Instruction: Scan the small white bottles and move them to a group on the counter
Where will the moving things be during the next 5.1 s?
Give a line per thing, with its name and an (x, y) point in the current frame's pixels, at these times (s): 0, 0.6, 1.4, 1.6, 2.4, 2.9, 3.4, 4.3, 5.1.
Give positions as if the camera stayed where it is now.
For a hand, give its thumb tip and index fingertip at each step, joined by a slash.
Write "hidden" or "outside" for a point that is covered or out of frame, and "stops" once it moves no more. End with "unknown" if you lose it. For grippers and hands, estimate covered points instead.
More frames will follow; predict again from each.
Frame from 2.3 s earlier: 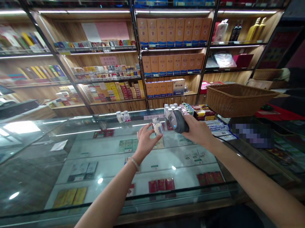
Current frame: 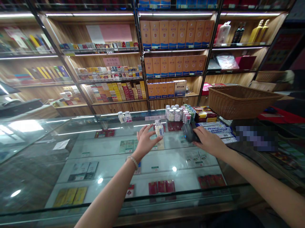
dark handheld barcode scanner: (191, 134) (189, 136) (189, 141) stops
small white bottle: (159, 129) (160, 130) (160, 130) (160, 130) (159, 129) (152, 126) (146, 126) (136, 133) (136, 133)
left hand: (161, 137)/(159, 135) (161, 138)/(159, 136) (161, 138)/(159, 135) (161, 138)/(159, 135) (160, 137)/(158, 134) (153, 135)/(149, 131) (148, 133)/(143, 131) (143, 139)/(135, 137) (132, 139)/(133, 139)
right hand: (194, 140)/(192, 132) (191, 143)/(190, 135) (185, 146)/(187, 126) (184, 145)/(185, 126) (179, 143)/(179, 127) (152, 133)/(158, 125) (147, 130)/(150, 126) (138, 137)/(140, 133) (139, 135)/(140, 136)

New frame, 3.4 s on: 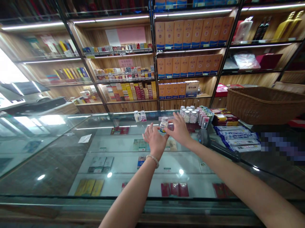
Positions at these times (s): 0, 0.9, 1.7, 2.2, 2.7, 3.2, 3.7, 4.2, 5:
small white bottle: (164, 125) (153, 131) (153, 131) (139, 125) (137, 121) (137, 120) (136, 120) (135, 116) (135, 116)
left hand: (165, 132)/(160, 129) (159, 137)/(151, 135) (149, 137)/(149, 137) (136, 131)/(137, 130) (133, 126)/(134, 126) (133, 125)/(134, 125) (133, 124)/(134, 124) (130, 121)/(125, 118) (158, 117)/(151, 109)
right hand: (165, 128)/(168, 125) (154, 135)/(156, 131) (155, 133)/(156, 134) (144, 129)/(143, 128) (136, 128)/(140, 123) (135, 127)/(140, 121) (135, 128)/(139, 122) (135, 124)/(138, 116) (170, 124)/(170, 113)

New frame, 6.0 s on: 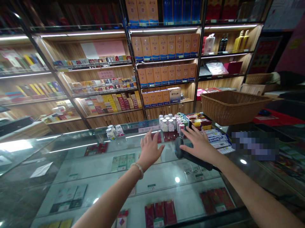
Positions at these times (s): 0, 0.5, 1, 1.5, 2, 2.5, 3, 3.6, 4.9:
small white bottle: (164, 125) (164, 125) (165, 125) (163, 134) (162, 145) (163, 148) (163, 148) (163, 146) (169, 149)
left hand: (161, 144)/(158, 133) (166, 123)/(162, 119) (166, 123)/(162, 122) (164, 133)/(161, 130) (162, 145)/(161, 141) (163, 149)/(161, 142) (168, 157)/(157, 148) (164, 154)/(160, 149) (174, 159)/(163, 154)
right hand: (181, 144)/(181, 131) (179, 145)/(181, 130) (179, 145)/(181, 130) (180, 144)/(181, 131) (180, 144)/(181, 131) (179, 146)/(180, 131) (173, 158)/(171, 140) stops

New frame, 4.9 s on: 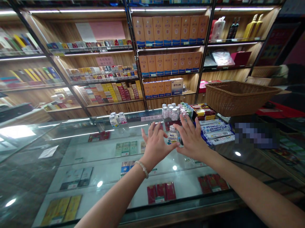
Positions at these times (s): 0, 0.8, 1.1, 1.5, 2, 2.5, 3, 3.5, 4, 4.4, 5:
dark handheld barcode scanner: (182, 138) (182, 138) (182, 138) (182, 138) (182, 138) (182, 138) (182, 138) (187, 137) (188, 123) (186, 128) (178, 139)
small white bottle: (173, 135) (172, 133) (173, 133) (176, 131) (172, 128) (170, 128) (167, 127) (168, 128) (162, 125) (158, 125) (158, 123)
left hand: (177, 144)/(167, 139) (171, 141)/(170, 139) (173, 141)/(171, 137) (175, 141)/(172, 139) (167, 133)/(166, 133) (165, 132)/(163, 132) (161, 130)/(160, 131) (161, 131)/(160, 132) (155, 128)/(158, 131) (153, 126)/(156, 130) (154, 127)/(154, 128)
right hand: (176, 143)/(174, 127) (173, 144)/(175, 124) (175, 142)/(176, 126) (173, 139)/(180, 122) (173, 141)/(180, 121) (173, 142)/(178, 124) (191, 146)/(191, 132) (192, 146)/(190, 138) (190, 133)/(191, 127) (182, 139)/(181, 133) (177, 151)/(174, 142)

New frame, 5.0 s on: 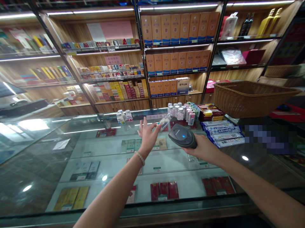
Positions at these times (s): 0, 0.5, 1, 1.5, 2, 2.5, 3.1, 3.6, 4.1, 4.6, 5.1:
dark handheld barcode scanner: (185, 137) (185, 139) (186, 137) (186, 137) (187, 137) (187, 138) (189, 135) (203, 136) (207, 143) (207, 144) (208, 150)
right hand: (183, 150)/(180, 141) (185, 152)/(180, 143) (185, 150)/(180, 140) (185, 150)/(181, 142) (185, 150)/(181, 139) (186, 150)/(181, 137) (189, 147)/(186, 136) (204, 145)/(204, 139) (205, 149)/(209, 145) (201, 151)/(209, 144) (197, 139)/(203, 125)

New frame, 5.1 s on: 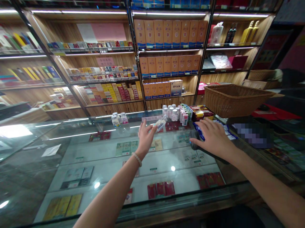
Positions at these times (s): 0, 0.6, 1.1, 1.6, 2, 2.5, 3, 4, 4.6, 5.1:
small white bottle: (161, 124) (163, 124) (162, 125) (163, 127) (161, 131) (160, 134) (161, 132) (144, 131) (123, 132) (114, 129)
left hand: (156, 126)/(157, 129) (157, 127)/(158, 128) (163, 134)/(159, 131) (165, 136)/(158, 134) (165, 140)/(157, 136) (164, 140)/(157, 139) (163, 141)/(157, 139) (143, 137)/(142, 137) (122, 139)/(121, 138) (113, 137)/(112, 135)
right hand: (191, 138)/(195, 125) (165, 128)/(168, 117) (165, 128)/(165, 117) (164, 130)/(164, 120) (163, 133)/(162, 124) (164, 135)/(160, 127) (165, 136)/(165, 125) (148, 134)/(149, 135) (127, 136)/(128, 137) (119, 133)/(119, 134)

